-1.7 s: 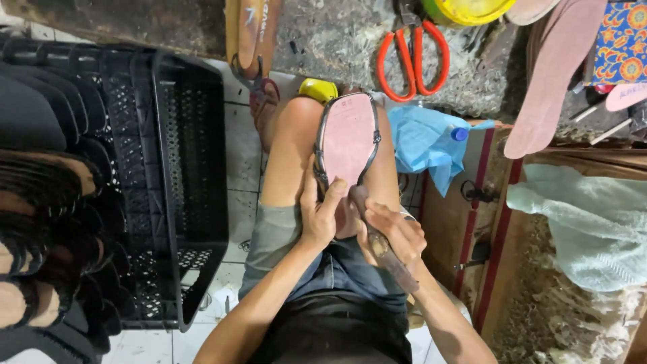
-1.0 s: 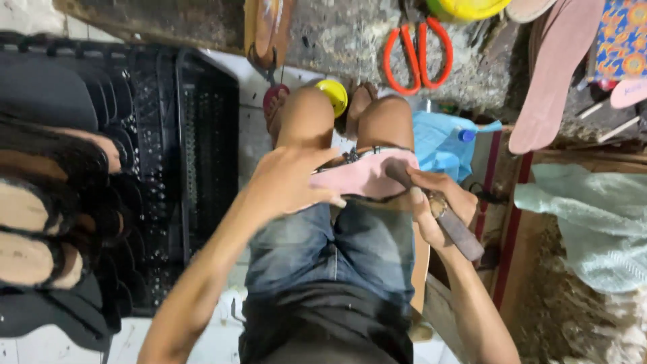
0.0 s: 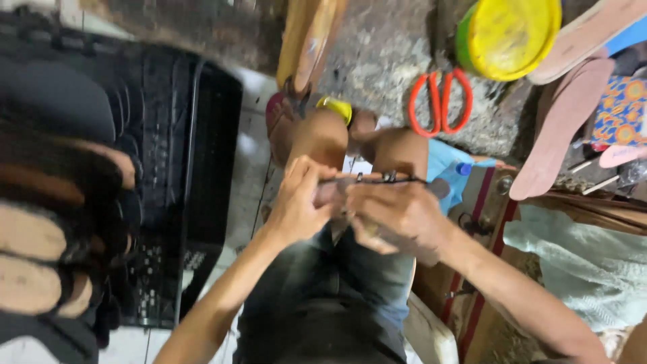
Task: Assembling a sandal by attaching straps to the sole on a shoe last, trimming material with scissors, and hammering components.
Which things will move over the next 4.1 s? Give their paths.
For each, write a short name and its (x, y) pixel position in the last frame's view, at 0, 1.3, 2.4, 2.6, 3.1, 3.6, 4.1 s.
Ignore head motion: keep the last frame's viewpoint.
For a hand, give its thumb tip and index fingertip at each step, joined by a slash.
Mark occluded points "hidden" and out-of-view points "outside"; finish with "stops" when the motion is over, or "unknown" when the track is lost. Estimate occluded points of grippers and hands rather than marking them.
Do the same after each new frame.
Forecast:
black strappy sandal with pink underside: (376, 184) (358, 175) (351, 186) (364, 199) (374, 201) (372, 195) (381, 199)
cobbler's hammer: (389, 235) (368, 224) (399, 216) (433, 237) (379, 269) (375, 245) (417, 228)
left hand: (339, 200)/(334, 170) (339, 197)/(324, 173) (339, 204)/(326, 176) (355, 198)/(353, 169) (364, 200)/(374, 173) (364, 197)/(369, 174) (360, 176)/(365, 172)
right hand: (361, 210)/(356, 201) (338, 213)/(332, 203) (377, 208)/(382, 191) (409, 238)/(421, 238) (336, 257)/(339, 254) (358, 263)/(370, 250) (430, 262)/(425, 241)

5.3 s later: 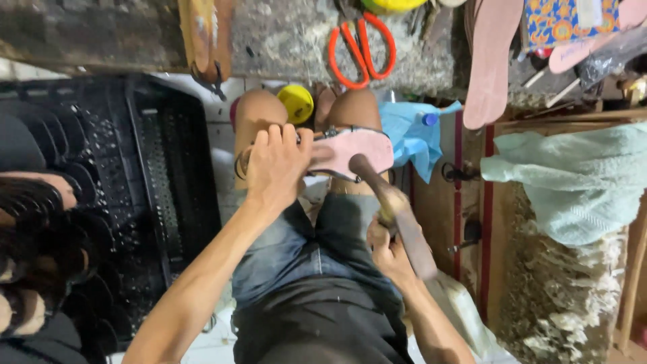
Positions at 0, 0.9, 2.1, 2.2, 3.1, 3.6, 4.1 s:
black strappy sandal with pink underside: (329, 155) (333, 154) (321, 168) (325, 166) (335, 164) (361, 213) (370, 228)
cobbler's hammer: (394, 207) (393, 183) (293, 274) stops
orange-handled scissors: (358, 35) (358, 35) (398, 122) (411, 171) (422, 244) (426, 260) (438, 257)
left hand: (292, 137)/(300, 137) (293, 155)/(303, 136) (320, 196)/(334, 134) (327, 196)/(365, 136) (328, 194)/(340, 124) (356, 219)/(357, 179) (349, 242)/(368, 201)
right hand: (360, 221)/(371, 217) (381, 191)/(385, 183) (389, 142)/(402, 133) (395, 186)/(408, 180) (426, 262)/(398, 253) (438, 295)/(395, 256) (443, 290)/(410, 253)

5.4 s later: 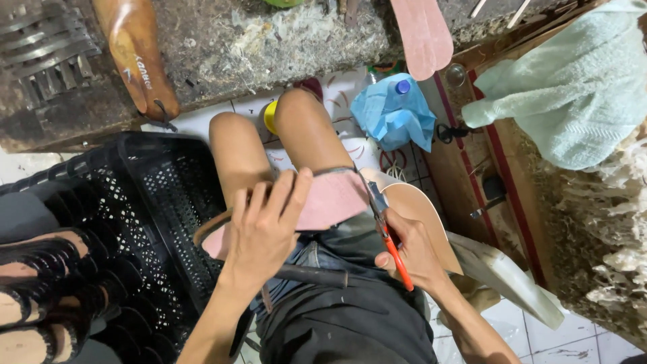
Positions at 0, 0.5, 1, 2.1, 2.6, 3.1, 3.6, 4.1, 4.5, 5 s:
black strappy sandal with pink underside: (308, 208) (309, 214) (318, 215) (263, 171) (261, 159) (252, 154) (259, 152) (265, 150) (264, 142) (262, 146)
cobbler's hammer: (303, 274) (303, 274) (303, 274) (303, 274) (275, 270) (364, 164) (376, 140) (374, 162) (354, 159) (350, 172)
orange-handled scissors: (386, 231) (387, 232) (384, 222) (248, 49) (241, 44) stops
left hand: (294, 206)/(305, 169) (294, 203)/(315, 174) (301, 203)/(320, 178) (255, 190)/(252, 143) (264, 178)/(248, 125) (221, 156)/(232, 123) (238, 160)/(238, 120) (247, 162)/(245, 115) (246, 162)/(242, 116) (243, 158)/(242, 114)
right hand: (373, 260)/(384, 238) (376, 258)/(385, 235) (367, 261)/(388, 228) (255, 65)/(254, 46) (282, 278)/(273, 261) (323, 176)/(325, 162) (353, 156)/(354, 179) (352, 179)/(357, 200) (325, 178)/(333, 168) (327, 193)/(334, 190)

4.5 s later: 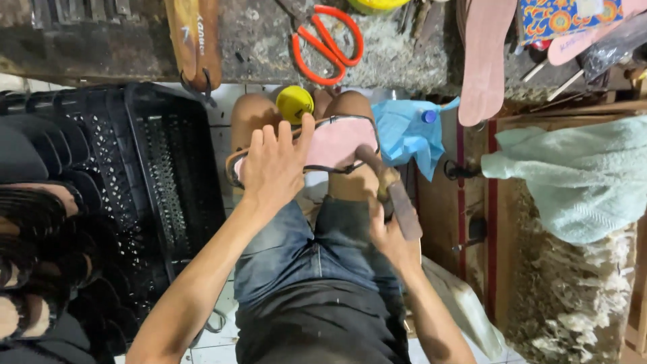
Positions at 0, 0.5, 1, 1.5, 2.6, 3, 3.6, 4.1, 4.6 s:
black strappy sandal with pink underside: (315, 148) (313, 152) (309, 153) (305, 155) (225, 164) (48, 145) (236, 183) (298, 201) (312, 184)
cobbler's hammer: (389, 184) (383, 197) (366, 201) (348, 236) (315, 274) (296, 296) stops
wooden shoe last: hidden hidden hidden hidden (270, 210) (282, 208) (244, 185) stops
left hand: (286, 160)/(307, 119) (285, 156)/(308, 117) (280, 168)/(307, 119) (282, 160)/(308, 121) (279, 202)/(258, 172) (123, 179)/(99, 143) (208, 200)/(282, 175) (281, 208)/(319, 178) (279, 204)/(315, 182)
right hand: (372, 203)/(378, 193) (374, 220)/(372, 214) (369, 221)/(370, 219) (338, 245)/(342, 236) (288, 269)/(311, 219) (319, 250)/(328, 207) (286, 300)/(280, 271) (342, 229)/(343, 207) (340, 266)/(337, 242)

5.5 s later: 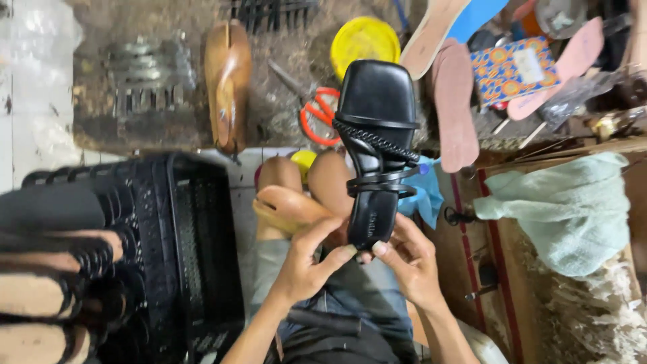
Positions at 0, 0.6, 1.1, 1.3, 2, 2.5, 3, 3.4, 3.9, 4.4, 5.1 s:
black strappy sandal with pink underside: (376, 152) (340, 153) (411, 42) outside outside stops
wooden shoe last: (293, 210) (293, 210) (314, 209) (315, 205) (314, 205) (301, 213) (263, 101) (249, 88) stops
wooden shoe last: (227, 86) (227, 86) (227, 86) (227, 86) (227, 86) (225, 86) (196, 119) (241, 165) (306, 225) (308, 222) (308, 220)
left hand: (352, 245)/(349, 224) (334, 206)/(329, 197) (322, 186)/(324, 176) (322, 181)/(325, 175) (318, 181)/(324, 178) (253, 119)/(204, 103) (204, 153)/(189, 150) (277, 238)/(250, 216) (330, 240)/(312, 207) (323, 233)/(304, 210) (324, 233)/(303, 208)
right hand: (377, 245)/(377, 209) (381, 207)/(370, 189) (439, 72)/(432, 54) (417, 3)/outside outside (323, 235)/(329, 210) (276, 139)/(291, 121) (266, 208)/(271, 168) (333, 242)/(332, 208) (319, 240)/(335, 213) (323, 235)/(339, 211)

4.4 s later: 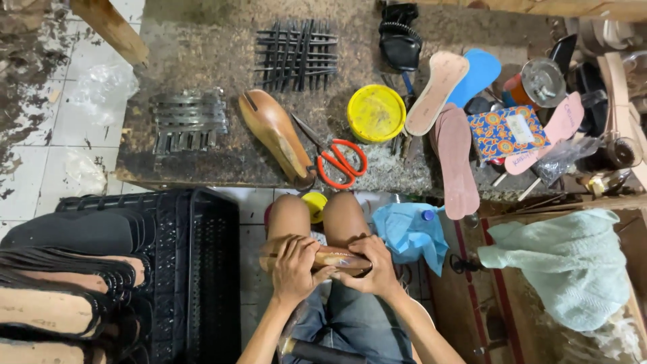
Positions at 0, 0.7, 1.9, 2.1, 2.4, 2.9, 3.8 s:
wooden shoe last: (321, 259) (322, 256) (192, 319) (186, 329) stops
tan insole with black edging: (49, 308) (49, 308) (49, 308) (49, 308) (49, 308) (8, 295) (11, 292)
tan insole with black edging: (42, 354) (42, 354) (42, 354) (42, 354) (42, 354) (10, 353) (14, 347)
left hand: (337, 269)/(318, 246) (337, 269)/(318, 245) (198, 327)/(190, 322) outside outside outside outside
right hand: (332, 276)/(348, 251) (336, 271)/(352, 249) (28, 311)/(38, 282) (9, 319)/(32, 268) (20, 339)/(26, 292) outside/(19, 275) (14, 325)/(19, 276)

